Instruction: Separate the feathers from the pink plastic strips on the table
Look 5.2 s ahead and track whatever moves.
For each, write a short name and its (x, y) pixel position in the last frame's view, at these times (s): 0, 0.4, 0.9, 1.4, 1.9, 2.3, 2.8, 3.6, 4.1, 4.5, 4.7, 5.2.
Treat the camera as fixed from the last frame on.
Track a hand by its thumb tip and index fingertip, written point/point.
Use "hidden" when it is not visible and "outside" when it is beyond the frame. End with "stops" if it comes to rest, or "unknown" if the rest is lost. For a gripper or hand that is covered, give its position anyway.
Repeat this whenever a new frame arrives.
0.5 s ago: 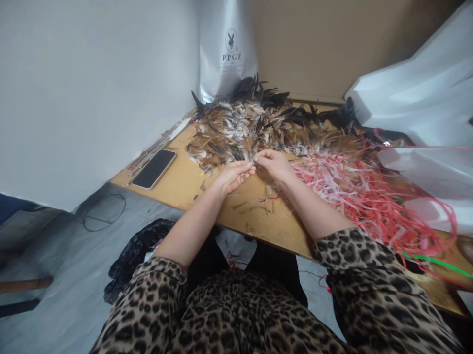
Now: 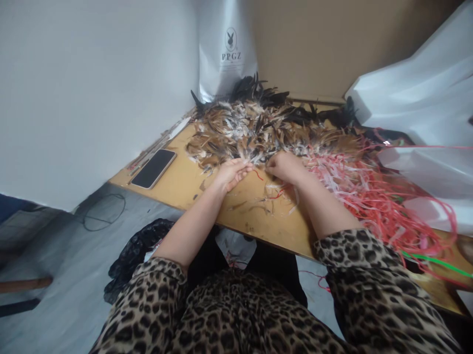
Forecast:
single brown feather: (263, 162) (258, 156) (252, 154) hidden hidden hidden hidden hidden hidden hidden hidden hidden
left hand: (248, 163)/(249, 163) (248, 162)/(249, 163) (251, 165)/(253, 165) (253, 164)/(253, 165) (248, 160)/(248, 161) (244, 158)/(245, 158) (245, 158)/(246, 159) (249, 160)/(249, 161) (250, 160)/(250, 163) (248, 161)/(247, 166) (241, 159)/(242, 162) (238, 161)/(239, 161)
right hand: (270, 169)/(271, 171) (263, 161)/(264, 164) (253, 157)/(258, 161) (251, 158)/(258, 162) (260, 150)/(262, 154) (263, 158)/(264, 163) (258, 154)/(258, 157) (251, 150)/(253, 154) (248, 154)/(253, 159) (251, 153)/(253, 158) (261, 150)/(260, 152) (259, 156)/(256, 157)

